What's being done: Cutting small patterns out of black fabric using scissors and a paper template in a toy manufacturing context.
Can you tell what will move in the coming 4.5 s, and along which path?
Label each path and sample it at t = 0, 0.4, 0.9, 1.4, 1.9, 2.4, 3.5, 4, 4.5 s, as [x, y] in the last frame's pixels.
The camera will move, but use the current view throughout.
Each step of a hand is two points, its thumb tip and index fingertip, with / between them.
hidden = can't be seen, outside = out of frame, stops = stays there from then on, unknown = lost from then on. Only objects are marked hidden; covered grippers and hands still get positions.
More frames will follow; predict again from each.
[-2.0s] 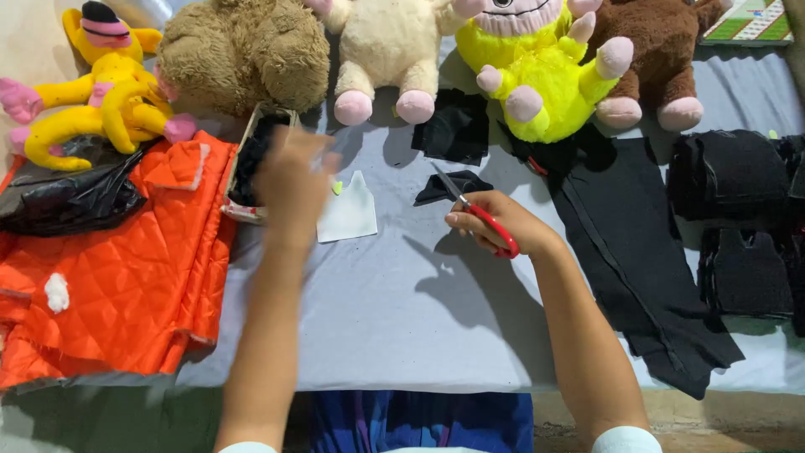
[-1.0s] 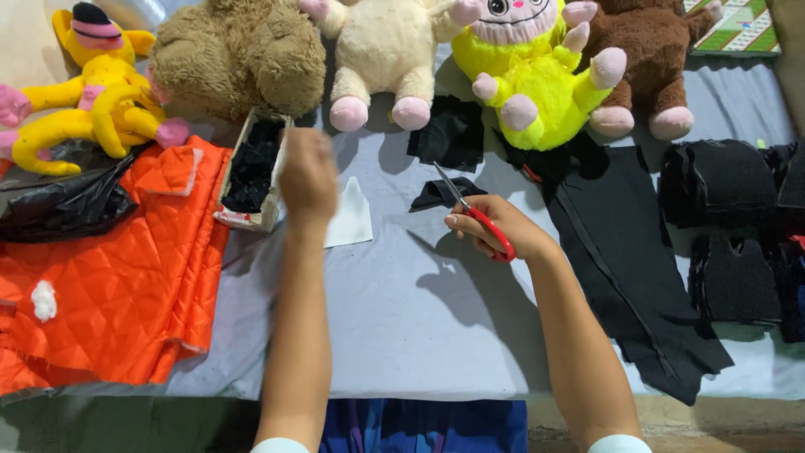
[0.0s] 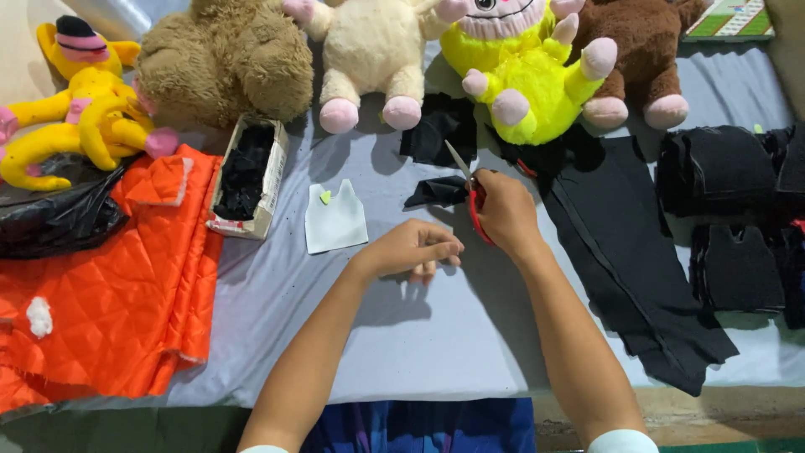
red-handled scissors: [473, 193] [477, 204] [455, 191] [463, 184] [460, 184] [456, 190] [460, 186] [465, 188] [457, 193]
small black fabric piece: [439, 191] [432, 208] [403, 185] [390, 172] [380, 174] [367, 182] [417, 193] [425, 193] [401, 172]
left hand: [451, 247]/[459, 252] [401, 179]/[446, 202] [396, 179]/[407, 179] [398, 174]/[400, 203] [371, 171]/[388, 182] [370, 173]/[368, 182] [406, 192]/[395, 153] [408, 197]/[423, 184] [392, 180]/[395, 159]
right hand: [472, 202]/[478, 193] [458, 221]/[453, 209] [431, 196]/[434, 186] [439, 186]/[443, 179] [444, 182]/[437, 172] [439, 188]/[431, 177] [433, 187]/[441, 179] [438, 190]/[444, 176] [436, 192]/[433, 181]

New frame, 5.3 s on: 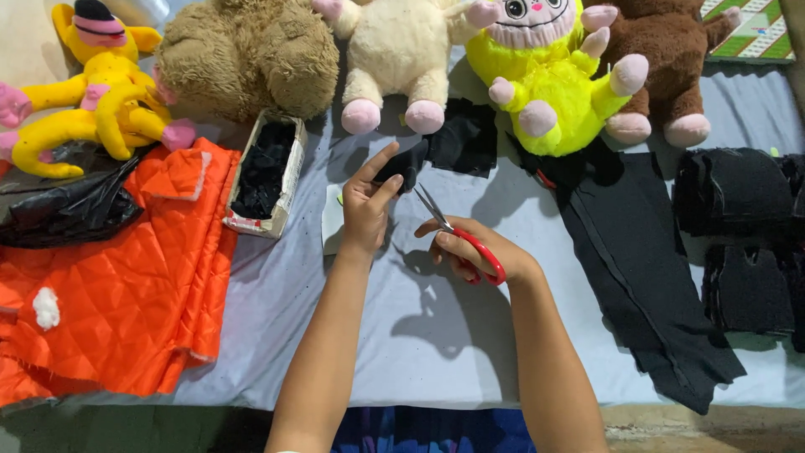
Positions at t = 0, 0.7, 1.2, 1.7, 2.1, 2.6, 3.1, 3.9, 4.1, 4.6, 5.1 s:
red-handled scissors: [458, 234] [443, 227] [445, 228] [445, 228] [446, 229] [447, 228] [446, 227] [445, 225] [449, 221] [482, 196] [494, 194]
small black fabric piece: [404, 166] [407, 165] [411, 166] [411, 168] [413, 169] [412, 169] [411, 167] [411, 165] [411, 165] [440, 189] [459, 161]
left hand: [401, 177]/[392, 145] [409, 182]/[393, 143] [416, 184]/[397, 143] [421, 184]/[399, 144] [423, 186]/[401, 146] [422, 188]/[399, 148] [422, 187]/[393, 143] [426, 186]/[393, 141] [428, 188]/[392, 143] [420, 206]/[429, 161] [423, 181]/[425, 153]
right hand: [441, 234]/[422, 237] [426, 230]/[411, 220] [424, 231]/[412, 220] [424, 231]/[414, 223] [424, 226]/[415, 225] [424, 225]/[419, 235] [424, 224]/[421, 239] [427, 217]/[425, 240] [432, 211]/[424, 234] [462, 191]/[453, 189] [473, 186]/[467, 180]

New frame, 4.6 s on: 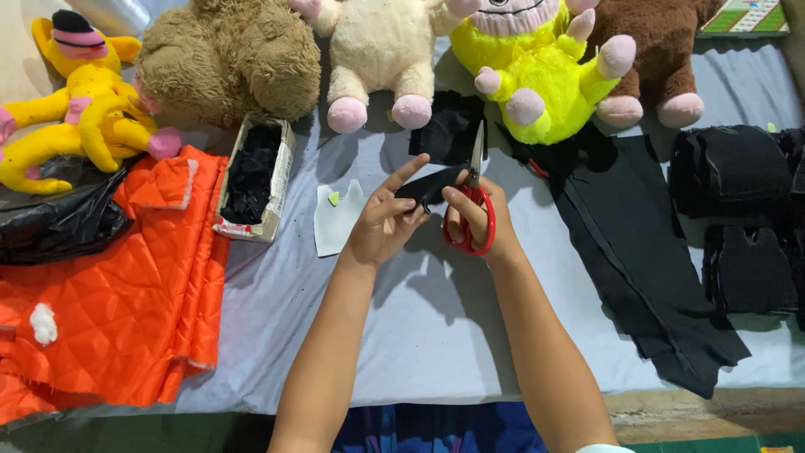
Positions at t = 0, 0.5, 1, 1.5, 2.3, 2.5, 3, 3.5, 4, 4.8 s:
red-handled scissors: [473, 191] [485, 189] [476, 191] [470, 195] [473, 218] [459, 232] [444, 228] stops
small black fabric piece: [430, 186] [449, 157] [445, 160] [439, 170] [405, 163] [400, 164] [410, 171] stops
left hand: [410, 204]/[418, 158] [413, 179]/[414, 150] [430, 189]/[410, 145] [414, 183]/[409, 146] [398, 178]/[391, 152] [396, 178]/[388, 150] [404, 187]/[397, 151] [411, 188]/[402, 150] [410, 190]/[401, 150] [406, 194]/[399, 155]
right hand: [452, 188]/[443, 186] [463, 181]/[458, 176] [455, 189]/[450, 190] [450, 197]/[439, 195] [460, 218]/[443, 228] [442, 240]/[435, 249] [421, 233]/[421, 239] [417, 229]/[424, 237] [418, 225]/[431, 247] [420, 225]/[434, 248]

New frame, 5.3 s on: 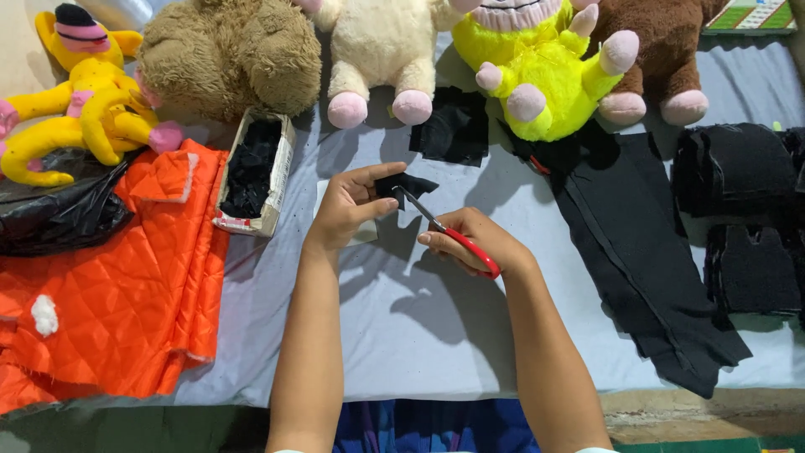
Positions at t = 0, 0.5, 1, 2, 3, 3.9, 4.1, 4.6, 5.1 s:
red-handled scissors: [445, 232] [467, 191] [479, 184] [462, 193] [471, 200] [410, 243] [413, 225] stops
small black fabric piece: [405, 187] [414, 182] [447, 182] [423, 213] [431, 218] [408, 194] [416, 200] [463, 189] [454, 117]
left hand: [397, 207]/[399, 169] [405, 211]/[406, 165] [365, 180]/[364, 165] [423, 194]/[426, 189] [441, 216]/[442, 197] [408, 193]/[396, 147] [421, 202]/[409, 149] [394, 173]/[380, 140] [347, 157]/[340, 139]
right hand: [423, 237]/[440, 255] [454, 179]/[441, 183] [457, 174]/[462, 173] [450, 200]/[445, 184] [454, 194]/[458, 168] [428, 232]/[418, 204] [435, 204]/[442, 203] [474, 163]/[470, 158] [455, 101]/[462, 98]

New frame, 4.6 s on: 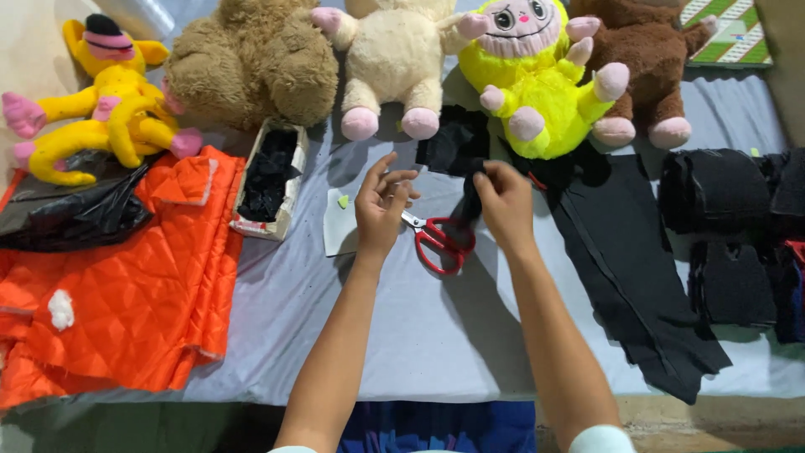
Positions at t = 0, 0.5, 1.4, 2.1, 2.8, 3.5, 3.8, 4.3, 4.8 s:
small black fabric piece: [470, 201] [458, 135] stops
long black fabric strip: [605, 269] [605, 269] [605, 269] [605, 265] [480, 256] [452, 219] [465, 229] [431, 277] [427, 241]
left hand: [406, 185]/[393, 155] [363, 170]/[356, 153] [402, 179]/[404, 167] [429, 196]/[430, 179] [402, 183]/[403, 163] [424, 221]/[443, 220] [428, 248]/[446, 244] [425, 361]/[431, 365] [411, 295]/[408, 257]
right hand: [479, 178]/[476, 173] [459, 119]/[466, 116] [569, 155]/[575, 154] [552, 163]/[546, 170] [449, 223]/[445, 225] [507, 166]/[499, 153] [510, 163]/[507, 148] [441, 193]/[448, 173] [464, 193]/[462, 185]

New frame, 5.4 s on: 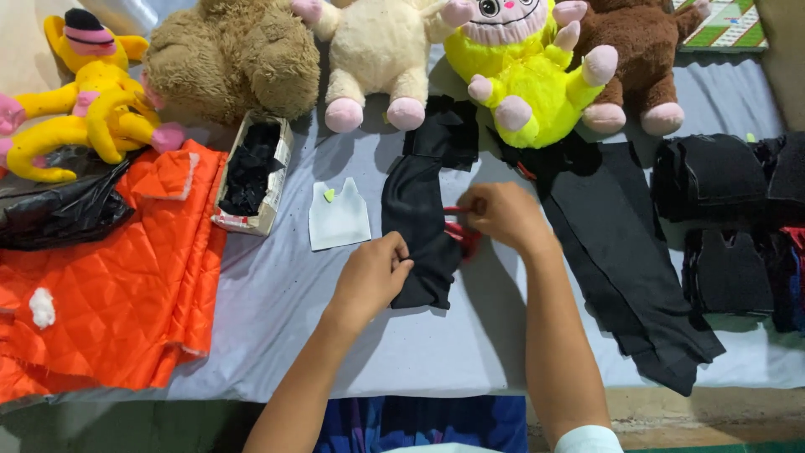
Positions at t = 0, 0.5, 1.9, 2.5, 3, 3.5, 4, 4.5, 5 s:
red-handled scissors: [455, 226] [506, 220] stops
left hand: [405, 267]/[403, 261] [396, 171]/[383, 151] [400, 187]/[394, 162] [406, 184]/[402, 173] [406, 198]/[405, 183] [352, 174]/[352, 166] [338, 196]/[320, 190] [338, 194]/[317, 178] [322, 191]/[319, 187]
right hand: [472, 219]/[468, 211] [452, 185]/[458, 178] [430, 220]/[421, 209] [412, 301]/[402, 306] [424, 240]/[420, 225] [442, 202]/[437, 192] stops

